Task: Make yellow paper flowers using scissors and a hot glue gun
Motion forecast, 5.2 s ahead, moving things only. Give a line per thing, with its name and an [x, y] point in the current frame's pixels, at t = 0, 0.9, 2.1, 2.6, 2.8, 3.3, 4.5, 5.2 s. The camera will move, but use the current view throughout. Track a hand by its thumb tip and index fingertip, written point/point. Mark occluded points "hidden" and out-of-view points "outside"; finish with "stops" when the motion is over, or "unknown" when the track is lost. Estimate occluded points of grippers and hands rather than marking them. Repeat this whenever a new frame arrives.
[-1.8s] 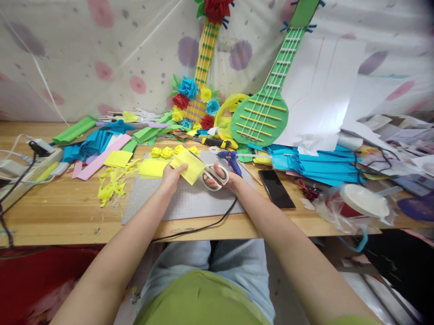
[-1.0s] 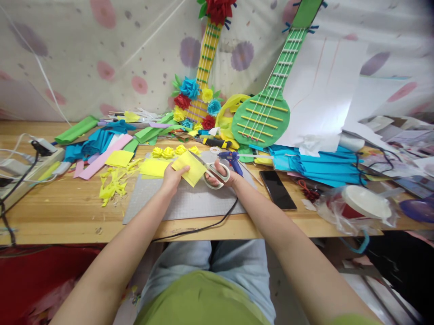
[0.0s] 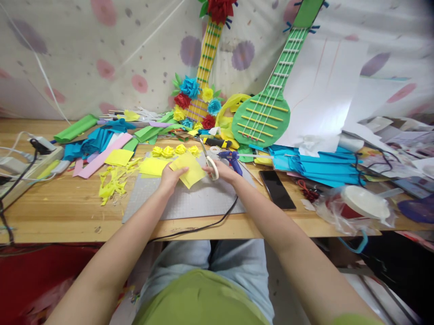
white-handled scissors: [210, 162] [162, 156] hidden [214, 169] stops
yellow tissue paper sheet: [189, 170] [125, 171] [185, 173] [190, 181] [186, 177] [185, 180] stops
yellow tissue paper sheet: [153, 166] [153, 166] [153, 166] [153, 166] [153, 166] [153, 166] [158, 166] [164, 151]
left hand: [189, 168]/[182, 163] [135, 165]/[128, 162] [192, 170]/[188, 162] [186, 184]/[180, 177] [182, 180]/[177, 175] [161, 164]/[159, 162] [163, 172]/[161, 162] [163, 172]/[157, 160]
right hand: [201, 168]/[207, 170] [165, 164]/[169, 158] [194, 169]/[195, 162] [197, 176]/[198, 172] [195, 172]/[197, 169] [194, 175]/[191, 168] [173, 162]/[170, 159] [181, 153]/[180, 149]

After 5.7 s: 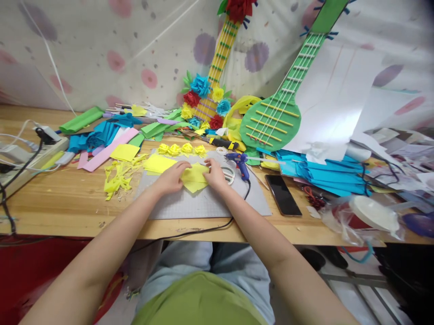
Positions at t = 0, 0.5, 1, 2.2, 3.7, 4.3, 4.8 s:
yellow tissue paper sheet: [194, 185] [194, 185] [196, 185] [195, 180] [198, 178] stops
yellow tissue paper sheet: [195, 175] [207, 164] [218, 166] [203, 170] [206, 174] [208, 174] [210, 174]
left hand: [179, 181]/[192, 169] [186, 172]/[187, 166] [195, 178]/[192, 170] [193, 169]/[189, 165] [193, 168]/[191, 164] [193, 167]/[192, 164] [198, 171]/[194, 166]
right hand: [207, 174]/[204, 163] [213, 165]/[219, 155] [217, 167]/[225, 160] [206, 171]/[212, 161] [207, 167]/[214, 161] [207, 166]/[214, 161] [198, 159]/[199, 152]

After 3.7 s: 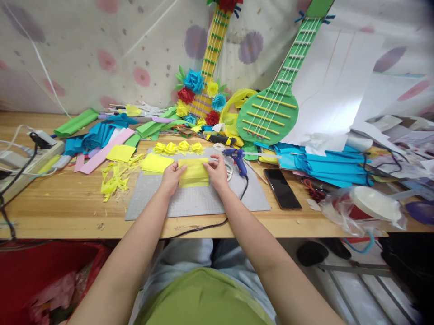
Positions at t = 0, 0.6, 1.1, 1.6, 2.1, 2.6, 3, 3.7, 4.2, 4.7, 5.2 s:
white-handled scissors: [227, 171] [227, 171] [227, 171] [227, 171] [227, 171] [227, 171] [211, 168] [217, 162] [201, 168] stops
yellow tissue paper sheet: [194, 176] [195, 175] [194, 173] [190, 168] [186, 165] [182, 159] [173, 156] [167, 152] [168, 152] [173, 154] [173, 154]
yellow tissue paper sheet: [194, 171] [195, 170] [194, 171] [191, 165] [187, 163] [182, 157] [174, 155] [167, 152] [168, 151] [173, 153] [173, 153]
left hand: [189, 166]/[187, 162] [189, 165]/[188, 162] [195, 169]/[190, 164] [194, 164]/[191, 160] [188, 163]/[185, 159] [183, 157]/[179, 154] [171, 156]/[168, 153] [168, 153]/[163, 149] [169, 151]/[164, 148] [173, 153]/[169, 151] [174, 154]/[170, 152]
right hand: [204, 164]/[211, 158] [204, 163]/[211, 157] [194, 157]/[194, 149] [196, 160]/[197, 151] [194, 152]/[198, 146] [185, 165]/[191, 155] [214, 166]/[211, 160] [217, 173]/[219, 167] [197, 176]/[201, 176] [194, 170]/[199, 176] [196, 170]/[201, 177]

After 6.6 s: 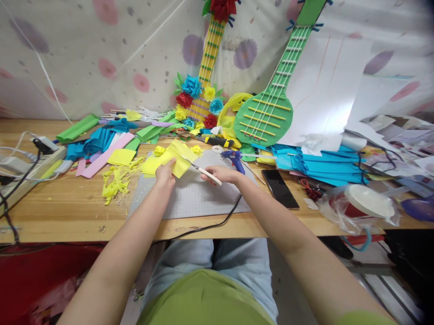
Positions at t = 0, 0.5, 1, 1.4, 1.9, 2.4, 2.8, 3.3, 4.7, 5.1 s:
white-handled scissors: [201, 170] [202, 169] [200, 168] [201, 167] [203, 166] [204, 165] [205, 162] [206, 172] [208, 162] [215, 164]
yellow tissue paper sheet: [176, 160] [181, 164] [181, 165] [181, 164] [184, 166] [189, 168] [188, 168] [177, 166] [182, 168] [146, 156]
yellow tissue paper sheet: [176, 159] [181, 163] [181, 164] [181, 164] [185, 165] [189, 167] [188, 167] [177, 165] [182, 168] [147, 155]
small yellow paper offcut: hidden hidden hidden hidden hidden hidden hidden hidden [199, 157] [208, 161]
left hand: [176, 159]/[172, 156] [180, 160]/[178, 158] [181, 161]/[178, 158] [181, 160]/[178, 157] [184, 161]/[181, 158] [189, 163]/[186, 158] [187, 163]/[185, 159] [176, 162]/[180, 158] [183, 165]/[180, 160] [147, 152]/[145, 150]
right hand: [199, 180]/[206, 181] [197, 175]/[203, 179] [195, 171]/[201, 177] [196, 173]/[206, 177] [199, 169]/[202, 178] [199, 166]/[205, 177] [201, 166]/[208, 171] [205, 174]/[206, 183] [201, 163]/[207, 170] [211, 165]/[213, 169]

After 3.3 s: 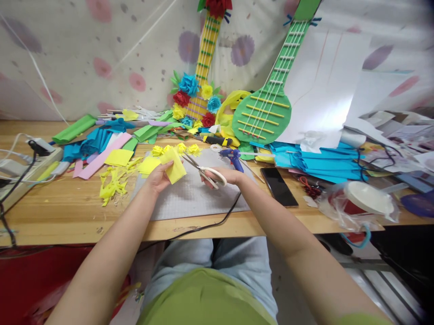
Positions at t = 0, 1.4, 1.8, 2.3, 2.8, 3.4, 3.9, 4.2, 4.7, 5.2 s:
white-handled scissors: [204, 172] [205, 162] [213, 164] [208, 166] [215, 164] [219, 161] [215, 163] [213, 163] [209, 156] [207, 141]
yellow tissue paper sheet: [174, 166] [179, 169] [143, 156] [156, 165] stops
yellow tissue paper sheet: [174, 165] [179, 168] [143, 155] [156, 164] stops
small yellow paper offcut: hidden [196, 156] [206, 160] [206, 167] [206, 167] [209, 161] [176, 160] [155, 159] [118, 158] [118, 158]
left hand: [174, 162]/[178, 157] [181, 164]/[178, 160] [144, 153]/[142, 150] [153, 157]/[148, 160] [167, 157]/[158, 146] [207, 170]/[203, 161] unknown
right hand: [203, 174]/[204, 183] [198, 162]/[205, 169] [209, 164]/[212, 168] [205, 171]/[209, 172] [210, 167]/[214, 171] [215, 165]/[216, 167] [211, 167]/[216, 168] [210, 168]/[215, 169] [206, 161]/[210, 162] [207, 141]/[209, 137]

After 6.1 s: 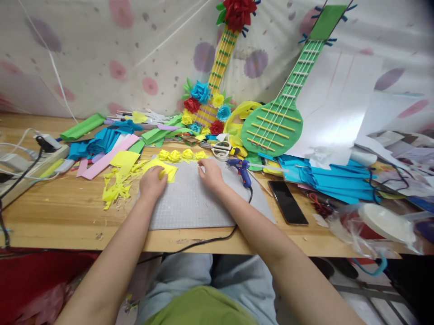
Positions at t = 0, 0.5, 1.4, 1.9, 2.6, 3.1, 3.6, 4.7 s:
yellow tissue paper sheet: [163, 170] [167, 172] [198, 181] [196, 182] [197, 180] stops
left hand: [164, 175]/[165, 170] [160, 170]/[161, 169] [194, 184]/[196, 176] [188, 182]/[189, 183] [190, 180]/[185, 176] [187, 176]/[182, 170] [188, 176]/[182, 170] [193, 178]/[188, 176]
right hand: [201, 167]/[198, 164] [202, 177]/[199, 174] [203, 179]/[198, 179] [208, 182]/[200, 180] [207, 179]/[206, 172] [206, 176]/[208, 168] [208, 175]/[209, 168] [204, 177]/[207, 172]

